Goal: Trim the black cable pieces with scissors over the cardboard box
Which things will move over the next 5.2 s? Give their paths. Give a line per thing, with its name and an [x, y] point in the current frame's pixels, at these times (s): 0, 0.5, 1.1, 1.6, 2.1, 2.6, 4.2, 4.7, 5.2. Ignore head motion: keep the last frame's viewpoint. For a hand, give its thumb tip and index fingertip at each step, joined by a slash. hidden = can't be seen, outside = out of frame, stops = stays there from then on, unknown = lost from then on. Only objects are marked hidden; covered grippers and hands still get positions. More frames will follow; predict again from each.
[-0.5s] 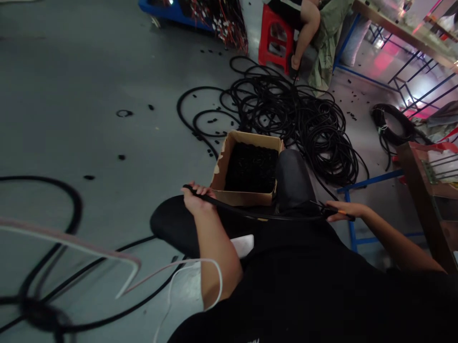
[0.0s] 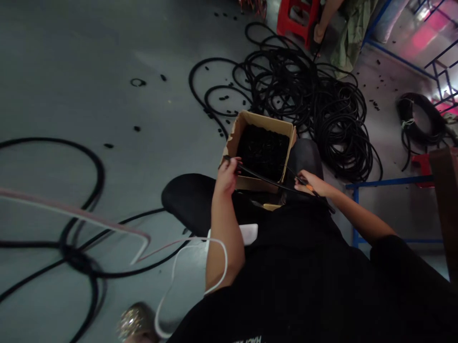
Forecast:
scissors with black and orange handles: [301, 180] [267, 170] [272, 173] [280, 185] [284, 192] [282, 177] [274, 173] stops
long black cable: [263, 179] [254, 174] [244, 174] [241, 187] [242, 188] [242, 188] [249, 203] stops
left hand: [239, 149]/[237, 159] [254, 157]/[245, 161] [215, 150]/[219, 157] [197, 156]/[207, 159] [208, 152]/[215, 155] [214, 150]/[219, 157] [259, 171]/[252, 174] [255, 170]/[250, 172] [260, 177]/[255, 179]
right hand: [291, 188]/[297, 180] [249, 173]/[263, 174] [262, 182]/[270, 179] [266, 192]/[279, 193] [276, 203]/[281, 202] [279, 192]/[284, 183] [263, 183]/[275, 180] [270, 176]/[277, 176] [269, 181]/[277, 178]

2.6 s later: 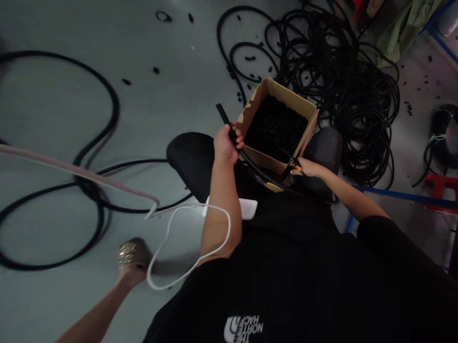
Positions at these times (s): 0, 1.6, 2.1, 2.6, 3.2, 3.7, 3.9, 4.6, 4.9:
scissors with black and orange handles: [293, 163] [285, 156] [286, 152] [286, 155] [286, 158] [285, 157] [286, 157] [288, 154] [285, 154]
long black cable: [250, 163] [254, 180] [253, 179] [252, 180] [251, 181] [249, 182] [248, 181] [252, 179] [257, 178]
left hand: [231, 116]/[235, 124] [271, 150]/[264, 151] [267, 148]/[262, 149] [271, 157]/[265, 157] [271, 159]/[267, 159] [273, 157]/[264, 159] [269, 153]/[260, 157] [265, 147]/[258, 148] [269, 148]/[265, 145]
right hand: [286, 177]/[294, 169] [272, 163]/[285, 164] [281, 158]/[288, 160] [278, 163]/[288, 162] [280, 170]/[288, 166] [277, 167]/[288, 165] [281, 168]/[291, 166] [278, 163]/[287, 164] [271, 162]/[281, 160]

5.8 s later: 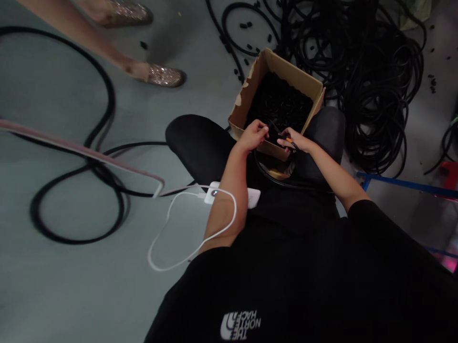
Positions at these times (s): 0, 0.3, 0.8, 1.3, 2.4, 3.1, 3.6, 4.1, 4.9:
long black cable: [258, 165] [257, 163] [256, 164] hidden [256, 168] [267, 160] [264, 161] [263, 162] [265, 157]
right hand: [268, 142]/[281, 137] [268, 142]/[281, 136] [270, 139]/[283, 136] [274, 141]/[285, 135] [281, 146]/[285, 139] [277, 140]/[284, 133] [269, 136]/[281, 133] unknown

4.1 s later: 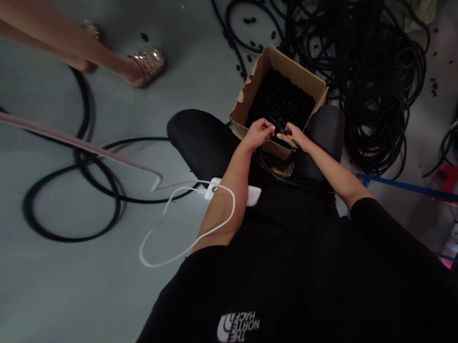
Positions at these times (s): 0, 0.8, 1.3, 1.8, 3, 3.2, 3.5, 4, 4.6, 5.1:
left hand: [278, 129]/[270, 128] [272, 121]/[269, 120] [279, 125]/[270, 127] [281, 123]/[269, 128] [280, 131]/[271, 129] [277, 129]/[270, 129] [278, 135]/[271, 132] [273, 127]/[268, 121] [285, 130]/[272, 127] [285, 125]/[270, 124]

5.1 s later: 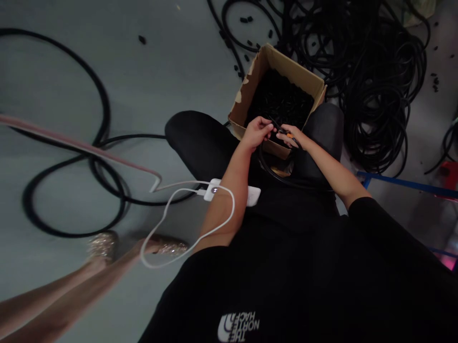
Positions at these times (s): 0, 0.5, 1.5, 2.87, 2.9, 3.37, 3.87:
scissors with black and orange handles: [285, 132] [284, 133] [283, 134] [361, 173] [365, 173] [412, 123] [317, 134]
long black cable: [263, 159] [261, 160] [260, 163] [268, 137] [268, 136] [280, 120] [262, 152]
left hand: [283, 125]/[268, 124] [280, 125]/[270, 127] [282, 129]/[269, 133] [204, 105]/[198, 110] [205, 106]/[198, 110] [214, 94]/[210, 97] [254, 68]/[244, 90]
right hand: [271, 135]/[277, 134] [271, 136]/[279, 135] [280, 142]/[283, 139] [348, 179]/[345, 173] [353, 175]/[350, 170] [394, 115]/[402, 104] [308, 130]/[308, 124]

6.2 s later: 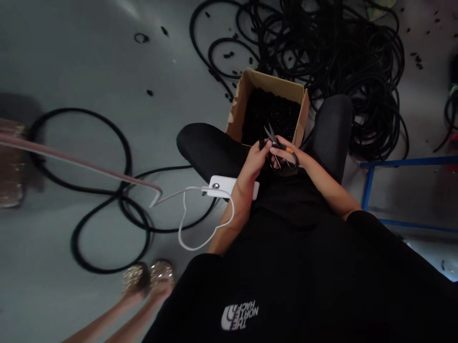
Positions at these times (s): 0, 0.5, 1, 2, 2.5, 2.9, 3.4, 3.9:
scissors with black and orange handles: [279, 147] [274, 142] [280, 145] [285, 141] [284, 139] [286, 138] [283, 139] hidden
left hand: [273, 136]/[269, 147] [275, 138]/[264, 146] [270, 138]/[266, 136] [275, 134]/[271, 135] [273, 132]/[268, 135] [276, 131]/[269, 141] [272, 124]/[263, 127] [278, 128]/[264, 132]
right hand: [263, 148]/[264, 142] [272, 145]/[272, 149] [266, 159]/[275, 152] [265, 143]/[285, 146] [278, 145]/[287, 146] [279, 146]/[288, 145] [274, 150]/[285, 144] unknown

